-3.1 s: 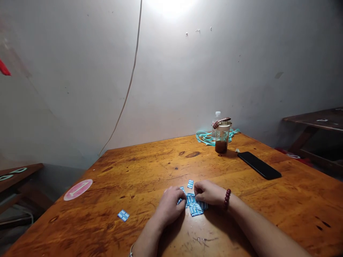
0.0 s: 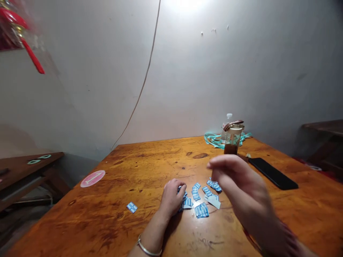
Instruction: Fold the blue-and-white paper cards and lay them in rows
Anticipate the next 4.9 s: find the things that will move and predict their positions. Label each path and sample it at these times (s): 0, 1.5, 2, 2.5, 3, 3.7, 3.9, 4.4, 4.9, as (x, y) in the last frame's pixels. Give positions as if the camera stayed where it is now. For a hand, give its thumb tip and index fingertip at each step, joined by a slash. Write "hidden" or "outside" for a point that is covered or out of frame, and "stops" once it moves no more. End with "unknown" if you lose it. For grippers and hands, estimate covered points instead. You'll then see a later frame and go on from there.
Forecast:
pile of blue-and-white paper cards: (200, 201) (200, 201) (200, 201) (189, 205) (195, 204) (195, 201) (194, 203) (188, 200) (197, 199)
small stack of blue-and-white paper cards: hidden (187, 185) (172, 178) (172, 176) (172, 177) (174, 178) (174, 178) (176, 179) (178, 179)
right hand: (216, 196)/(206, 185) (202, 180)/(200, 181) (197, 193)/(193, 191) (191, 197)/(193, 199) (197, 192)/(195, 188) (197, 187)/(198, 192) (196, 189)/(192, 188) (195, 211)/(194, 206) (193, 206)/(194, 207)

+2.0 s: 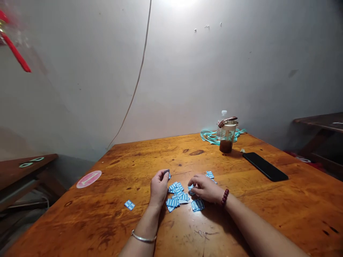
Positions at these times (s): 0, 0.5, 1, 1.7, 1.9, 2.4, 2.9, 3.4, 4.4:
pile of blue-and-white paper cards: (181, 196) (185, 201) (191, 199) (191, 196) (190, 198) (185, 195) (196, 195) stops
small stack of blue-and-white paper cards: (168, 175) (168, 174) (168, 174) (169, 175) (170, 175) (171, 176) (174, 176) (183, 184) (184, 182)
left hand: (170, 173)/(170, 172) (170, 173)/(171, 173) (169, 173)/(171, 172) (171, 174)/(173, 174) (172, 174)/(174, 174) (173, 173)/(175, 176) (174, 174)/(177, 177) (185, 179)/(188, 176) (186, 182)/(188, 177)
right hand: (193, 189)/(189, 187) (186, 193)/(189, 195) (193, 188)/(191, 185) (193, 183)/(193, 188) (192, 185)/(188, 185) (190, 206)/(189, 201) (188, 201)/(189, 202) (190, 181)/(188, 183) (190, 181)/(190, 185)

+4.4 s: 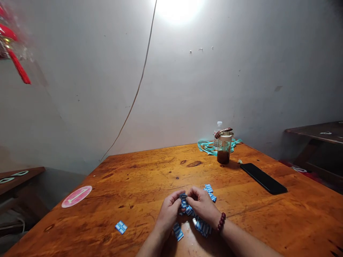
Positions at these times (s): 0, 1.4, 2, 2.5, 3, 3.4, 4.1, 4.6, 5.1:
blue-and-white paper card: hidden hidden hidden (213, 191) (213, 191) (213, 193) (185, 192) (187, 190) (185, 194)
left hand: (185, 198)/(186, 192) (185, 198)/(186, 201) (181, 194)/(182, 194) (181, 194)/(181, 195) (182, 194)/(182, 195) (183, 195)/(183, 197) (183, 198)/(185, 197) (182, 195)/(182, 197) (182, 195)/(180, 196)
right hand: (188, 197)/(189, 201) (187, 196)/(189, 199) (212, 217)/(207, 203) (217, 187)/(217, 189) (214, 194)/(208, 193) (215, 195)/(210, 194) (190, 191)/(185, 191) (189, 190)/(190, 194) (185, 195)/(188, 200)

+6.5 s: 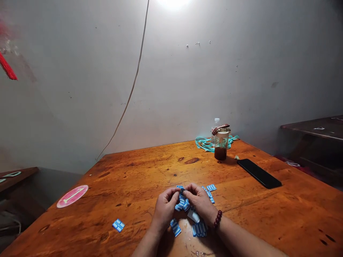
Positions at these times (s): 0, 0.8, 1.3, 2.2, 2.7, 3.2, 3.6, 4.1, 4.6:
small stack of blue-and-white paper cards: (181, 191) (181, 192) (177, 190) (175, 189) (174, 189) (175, 189) (177, 190) stops
blue-and-white paper card: (211, 188) (211, 188) (208, 183) (203, 176) (178, 189) (179, 192) hidden hidden hidden
left hand: (181, 192)/(183, 192) (181, 194)/(182, 194) (178, 191)/(178, 192) (176, 189)/(176, 190) (176, 190)/(176, 190) stops
right hand: (183, 191)/(184, 195) (183, 191)/(185, 192) (197, 174)/(196, 173) (201, 181)/(203, 183) (175, 193)/(175, 196) (177, 196)/(178, 195) (184, 189)/(183, 192) stops

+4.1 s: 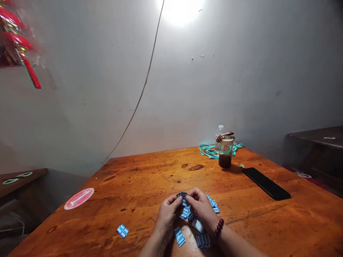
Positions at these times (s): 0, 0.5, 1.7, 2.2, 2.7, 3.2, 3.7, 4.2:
small stack of blue-and-white paper cards: (182, 196) (183, 196) (184, 200) (183, 202) (186, 201) (185, 203) (183, 200) (187, 197)
left hand: (183, 197)/(182, 199) (181, 196)/(183, 198) (181, 196)/(187, 197) (181, 198)/(187, 203) (186, 202)/(186, 206) (186, 202)/(187, 206) (187, 201)/(188, 206) (185, 200)/(186, 200)
right hand: (186, 196)/(189, 200) (187, 195)/(189, 198) (186, 197)/(187, 198) (185, 200)/(185, 200) (188, 203)/(185, 199) (188, 213)/(180, 196) (187, 200)/(183, 206) (190, 196)/(188, 198)

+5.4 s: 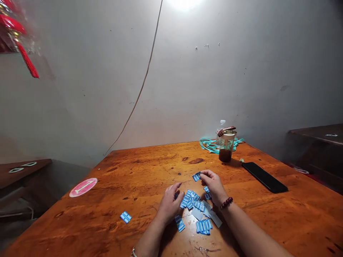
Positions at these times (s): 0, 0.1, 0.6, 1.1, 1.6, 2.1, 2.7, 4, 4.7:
pile of blue-and-white paper cards: (197, 209) (199, 210) (205, 223) (199, 233) (201, 229) stops
small stack of blue-and-white paper cards: (197, 176) (199, 177) (194, 188) (170, 193) (169, 195) (172, 197) stops
left hand: (184, 193)/(183, 184) (188, 199)/(188, 187) (200, 218)/(205, 218) (197, 215)/(199, 220) (198, 211)/(199, 218) (181, 189)/(183, 194) (168, 202)/(172, 185) (170, 193)/(173, 181) (168, 183)/(170, 178)
right hand: (199, 176)/(199, 176) (201, 175)/(201, 176) (195, 189)/(196, 188) (173, 192)/(173, 191) (174, 192)/(170, 191) (199, 178)/(197, 177) (204, 180)/(201, 182) (201, 184)/(198, 186) (184, 219)/(180, 216)

